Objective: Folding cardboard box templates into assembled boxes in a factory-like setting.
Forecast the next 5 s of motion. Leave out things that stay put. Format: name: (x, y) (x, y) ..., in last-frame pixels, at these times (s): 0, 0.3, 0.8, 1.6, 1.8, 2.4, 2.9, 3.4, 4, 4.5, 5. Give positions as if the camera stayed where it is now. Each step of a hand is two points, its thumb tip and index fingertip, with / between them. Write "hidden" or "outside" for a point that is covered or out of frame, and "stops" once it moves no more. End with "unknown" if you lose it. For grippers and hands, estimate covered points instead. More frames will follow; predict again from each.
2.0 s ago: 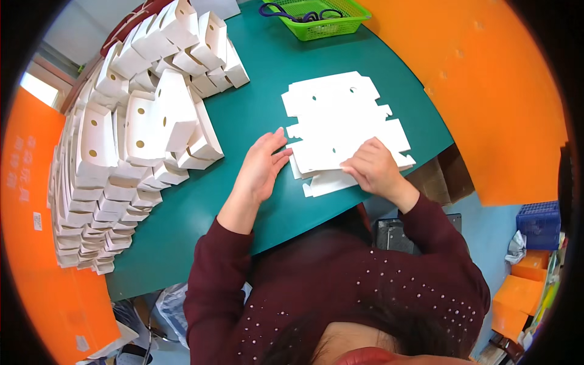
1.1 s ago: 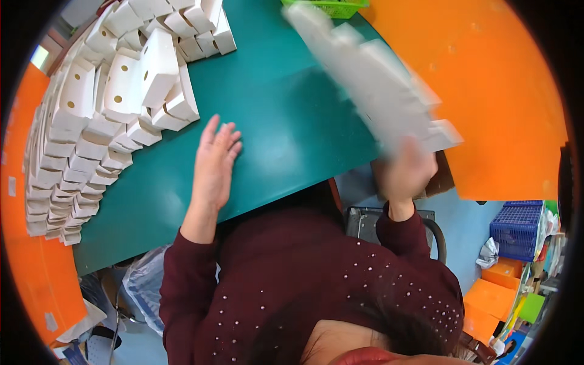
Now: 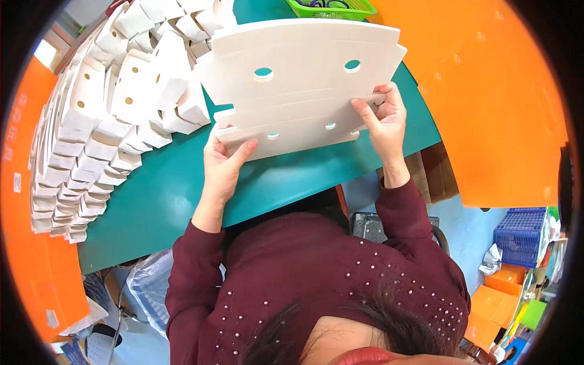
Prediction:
stack of white cardboard box templates: (301, 96) (306, 102) (317, 229) (289, 137) (306, 210) (292, 166) (283, 159) (304, 162) (312, 175) (309, 173) (306, 175)
left hand: (250, 141)/(232, 112) (253, 151)/(256, 142) (257, 218)/(269, 202) (241, 185)/(241, 173) (248, 203)/(262, 191) (261, 201)/(251, 194) (261, 204)/(244, 199) (275, 200)/(275, 193) (151, 259)/(145, 237) (145, 283)/(127, 258) (211, 243)/(180, 209)
right hand: (356, 102)/(367, 92) (363, 118)/(379, 96) (347, 174)/(336, 171) (337, 151)/(335, 133) (348, 167)/(340, 155) (338, 185)/(344, 162) (332, 174)/(347, 159) (348, 157)/(349, 149) (347, 170)/(343, 157) (345, 166)/(342, 156) (343, 166)/(341, 156)

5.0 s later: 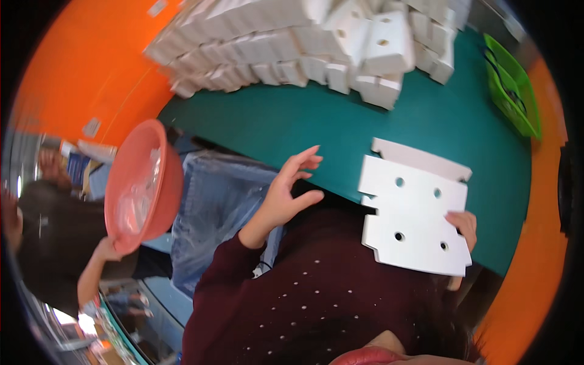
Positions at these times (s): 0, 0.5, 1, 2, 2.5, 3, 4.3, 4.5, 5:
stack of white cardboard box templates: (417, 210) (407, 212) (409, 209) (405, 205) (406, 201) (415, 202) (407, 213) stops
pink plastic basin: (142, 187) (142, 187) (148, 169) (121, 135) hidden (524, 65) hidden hidden hidden
left hand: (317, 196)/(316, 149) (169, 182)/(199, 172) (157, 186)/(170, 176) (113, 229)/(122, 203) outside (514, 62)/(511, 64) (348, 220)/(382, 205) (368, 211)/(383, 197) (369, 212)/(382, 201)
right hand: (445, 227)/(450, 219) (441, 227)/(442, 219) (441, 227)/(442, 218) (438, 223)/(437, 215) (437, 223)/(437, 216) (431, 226)/(435, 214) (442, 226)/(440, 219) (441, 231)/(440, 222) (436, 238)/(436, 229)

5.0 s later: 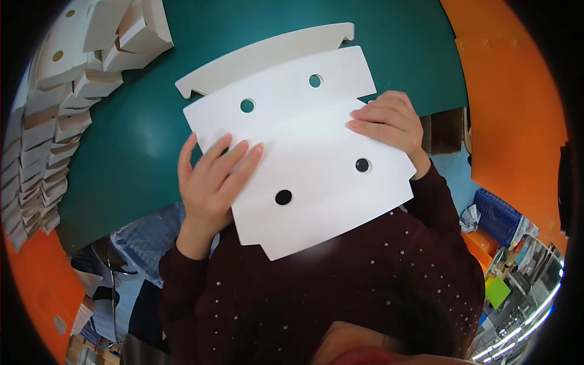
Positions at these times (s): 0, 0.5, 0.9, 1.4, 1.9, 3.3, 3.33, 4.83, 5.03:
stack of white cardboard box templates: (299, 135) (289, 106) (283, 92) (286, 96) (289, 112) (285, 111) (283, 112) (281, 89) (280, 88)
left hand: (251, 171)/(254, 149) (255, 156)/(249, 144) (247, 129)/(220, 117) (246, 145)/(244, 127) (247, 149)/(265, 133) (293, 162)/(303, 110) (293, 162)/(303, 110) (285, 170)/(289, 156) (285, 162)/(288, 148)
right hand: (359, 130)/(351, 122) (349, 129)/(350, 111) (337, 110)/(355, 80) (343, 128)/(339, 102) (346, 126)/(330, 111) (354, 140)/(316, 119) (357, 144)/(316, 120) (315, 167)/(318, 148) (314, 162)/(321, 145)

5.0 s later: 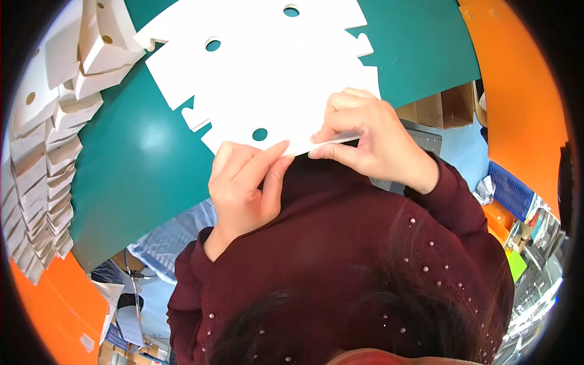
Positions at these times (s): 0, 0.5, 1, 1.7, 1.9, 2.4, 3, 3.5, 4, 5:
stack of white cardboard box templates: (269, 78) (264, 68) (269, 69) (295, 66) (291, 67) (297, 66) (302, 67) (296, 98) (279, 54) (272, 49)
left hand: (286, 159)/(287, 145) (280, 151)/(245, 118) (278, 148)/(243, 113) (381, 115)/(384, 88) (356, 65)/(364, 31) (348, 64)/(355, 28) (209, 31)/(208, 23) (204, 62)/(218, 56) (190, 29)/(206, 27) (193, 32)/(207, 27)
right hand: (318, 156)/(324, 136) (317, 143)/(332, 126) (323, 123)/(359, 49) (362, 26)/(364, 9) (354, 25)/(352, 5) (363, 50)/(360, 16) outside (252, 46)/(245, 23) (296, 151)/(244, 101) (279, 107)/(270, 58)

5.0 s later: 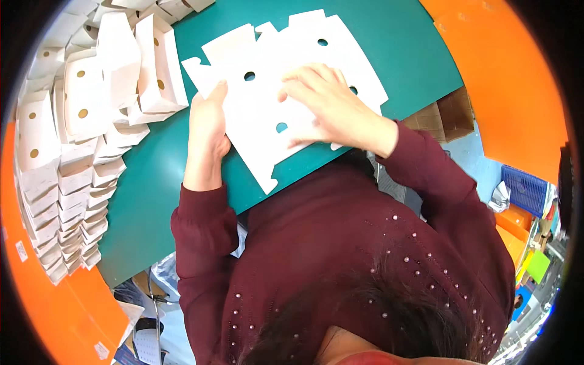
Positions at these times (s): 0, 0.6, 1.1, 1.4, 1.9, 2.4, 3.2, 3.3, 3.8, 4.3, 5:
stack of white cardboard box templates: (287, 94) (327, 84) (326, 109) (296, 76) (300, 98) (295, 135) stops
single white cardboard box template: hidden hidden hidden hidden hidden hidden (299, 143) (298, 141) (290, 141) (289, 112) (287, 108)
left hand: (225, 79)/(234, 75) (285, 175)/(292, 156) (287, 186)/(303, 167) (247, 131)/(273, 112) (302, 182)/(296, 156) (273, 169)/(272, 156) (265, 176)/(262, 182) (267, 169)/(268, 174) (281, 189)/(281, 184) (250, 92)/(243, 101) (249, 93)/(243, 100)
right hand: (296, 137)/(286, 100) (366, 160)/(362, 130) (353, 117)/(350, 96) (340, 27)/(342, 16) (367, 172)/(368, 155) (352, 126)/(352, 121) (340, 160)/(331, 160) (328, 159)/(323, 156) (325, 172)/(333, 170) (284, 64)/(282, 58) (281, 76)/(285, 70)

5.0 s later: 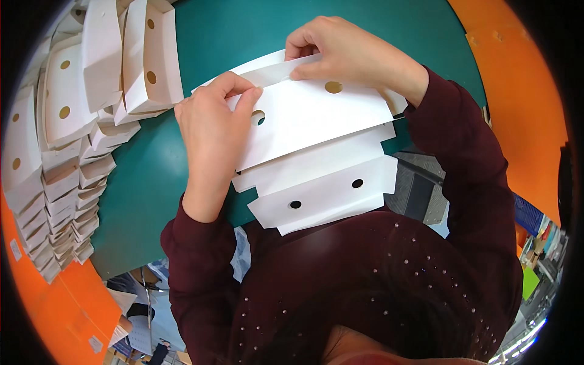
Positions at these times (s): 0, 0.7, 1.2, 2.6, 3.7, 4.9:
single white cardboard box template: (299, 111) (308, 171) (311, 168) (292, 82) (271, 157) (269, 128)
left hand: (255, 91)/(247, 98) (273, 138)/(263, 135) (298, 146)/(270, 144) (109, 206)/(68, 93) (213, 213)/(166, 182) (242, 134)/(151, 68)
right hand: (295, 73)/(299, 66) (322, 128)/(324, 128) (321, 129)/(321, 126) (374, 123)/(379, 120) (341, 146)/(340, 152) (332, 135)/(326, 134)

